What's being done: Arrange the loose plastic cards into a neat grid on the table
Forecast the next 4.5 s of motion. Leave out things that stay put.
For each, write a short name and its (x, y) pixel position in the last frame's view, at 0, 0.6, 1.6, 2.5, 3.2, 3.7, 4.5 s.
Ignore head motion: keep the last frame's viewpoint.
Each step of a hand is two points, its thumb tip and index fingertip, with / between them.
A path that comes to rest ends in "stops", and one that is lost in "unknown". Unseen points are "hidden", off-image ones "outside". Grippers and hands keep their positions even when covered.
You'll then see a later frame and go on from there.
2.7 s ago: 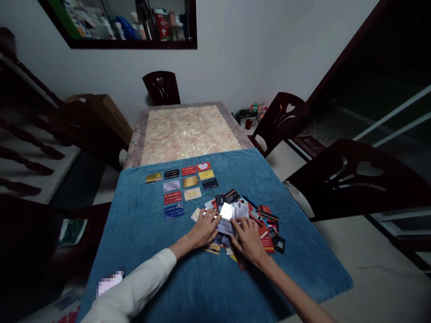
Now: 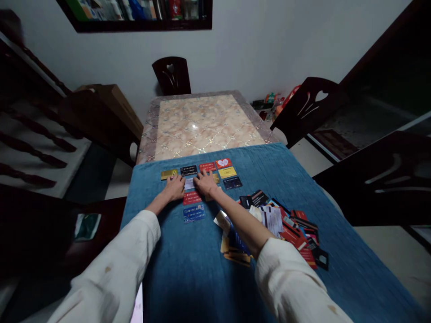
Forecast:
dark blue card: hidden hidden (260, 247) (261, 248) (258, 241) (255, 236) (254, 235)
left hand: (184, 189)/(185, 183) (210, 191)/(216, 181) (265, 259)/(257, 238) (260, 262)/(256, 243) (247, 249)/(252, 245) (241, 242)/(247, 230) (243, 240)/(246, 230)
right hand: (197, 184)/(195, 182) (229, 193)/(223, 188) (270, 249)/(253, 232) (270, 250)/(258, 239) (272, 242)/(260, 233) (270, 238)/(259, 222) (270, 236)/(262, 221)

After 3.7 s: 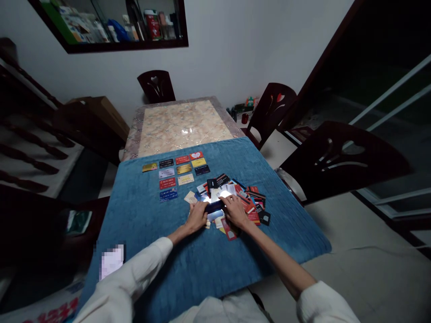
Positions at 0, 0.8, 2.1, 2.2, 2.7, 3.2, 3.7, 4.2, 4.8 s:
left hand: (204, 213)/(210, 204) (206, 212)/(209, 205) (213, 208)/(216, 208) (213, 209)/(216, 209) (208, 211)/(211, 209) (204, 214)/(206, 211) (202, 215)/(205, 210) (201, 217)/(204, 212) (206, 221)/(206, 209)
right hand: (226, 208)/(218, 197) (226, 205)/(221, 196) (217, 206)/(215, 205) (218, 208)/(215, 205) (223, 217)/(219, 216) (221, 210)/(218, 210) (221, 209)/(215, 208) stops

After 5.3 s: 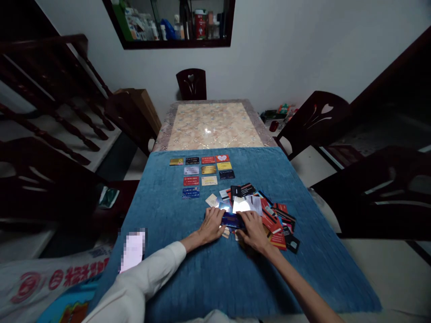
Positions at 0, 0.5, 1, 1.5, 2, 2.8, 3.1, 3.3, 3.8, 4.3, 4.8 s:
dark blue card: (231, 220) (226, 209) (222, 200) (207, 188) (184, 180) (173, 170) (173, 169) (173, 169) (174, 168) stops
left hand: (225, 225)/(228, 213) (217, 216)/(223, 203) (215, 207)/(219, 195) (199, 195)/(204, 183) (179, 186)/(183, 176) (169, 177)/(172, 168) (169, 176)/(172, 167) (169, 175)/(172, 168) (170, 174)/(172, 171) (181, 171)/(181, 173) (219, 194)/(223, 194)
right hand: (239, 227)/(236, 212) (235, 216)/(231, 202) (230, 209)/(228, 195) (214, 195)/(213, 183) (191, 186)/(190, 176) (179, 174)/(180, 169) (179, 173)/(180, 169) (179, 172)/(180, 170) (180, 173)/(181, 168) (201, 181)/(200, 179) (236, 201)/(234, 199)

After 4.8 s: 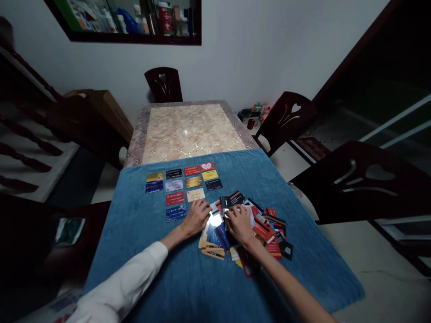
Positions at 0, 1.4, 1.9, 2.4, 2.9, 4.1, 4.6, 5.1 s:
pale lavender card: hidden (247, 224) (249, 232) (248, 235) (247, 232) (239, 234) (226, 226) (202, 212)
left hand: (210, 213)/(214, 212) (237, 238)/(239, 231) (237, 237)/(239, 237) (233, 229)/(236, 230) (231, 227)/(236, 224) (228, 226)/(234, 224) (217, 232)/(223, 215) (196, 218)/(201, 204)
right hand: (227, 217)/(225, 214) (245, 241)/(241, 231) (255, 243)/(247, 234) (255, 234)/(249, 228) (255, 231)/(249, 223) (247, 235)/(242, 223) (235, 228)/(230, 215) (212, 215)/(208, 203)

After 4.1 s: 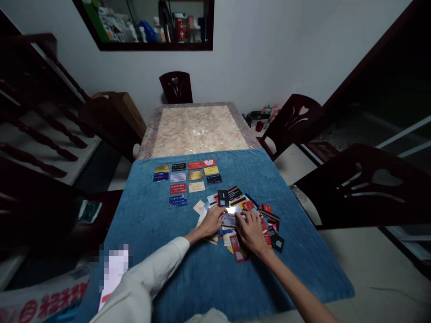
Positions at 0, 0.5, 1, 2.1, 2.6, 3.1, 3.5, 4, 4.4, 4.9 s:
pale lavender card: (230, 220) (219, 211) (200, 199) (177, 176) stops
left hand: (222, 215)/(228, 214) (212, 219)/(219, 204) (195, 205)/(200, 193) (172, 183)/(176, 176) (171, 184)/(175, 179) (172, 183)/(176, 178) (171, 183)/(175, 179) (171, 183)/(176, 179) (185, 186)/(188, 182) (214, 204)/(214, 200)
right hand: (240, 224)/(236, 214) (228, 217)/(225, 205) (209, 205)/(206, 194) (185, 181)/(184, 175) (185, 181)/(184, 176) (184, 180)/(184, 177) (184, 180)/(184, 177) (202, 182)/(200, 179) (219, 188)/(215, 185) (230, 199)/(221, 192)

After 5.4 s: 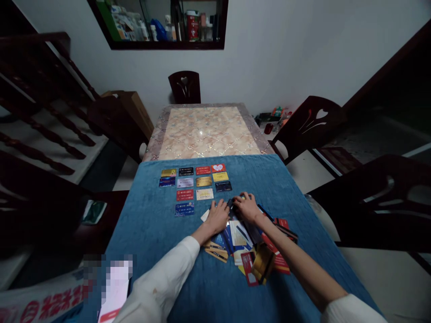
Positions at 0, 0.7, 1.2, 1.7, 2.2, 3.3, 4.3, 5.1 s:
glossy black card: (232, 207) (229, 211) (227, 207) (225, 206) (225, 206) (223, 208) (223, 212) (225, 200)
left hand: (231, 217)/(230, 210) (224, 216)/(225, 213) (220, 211)/(222, 213) (215, 209)/(221, 201) (214, 209)/(220, 202) (213, 212)/(219, 202) (214, 219)/(218, 207) (218, 208)/(221, 194)
right hand: (238, 209)/(233, 206) (235, 215)/(227, 205) (233, 209)/(229, 208) (235, 208)/(229, 200) (235, 208)/(229, 200) (234, 213)/(227, 202) (231, 218)/(225, 206) (234, 204)/(229, 192)

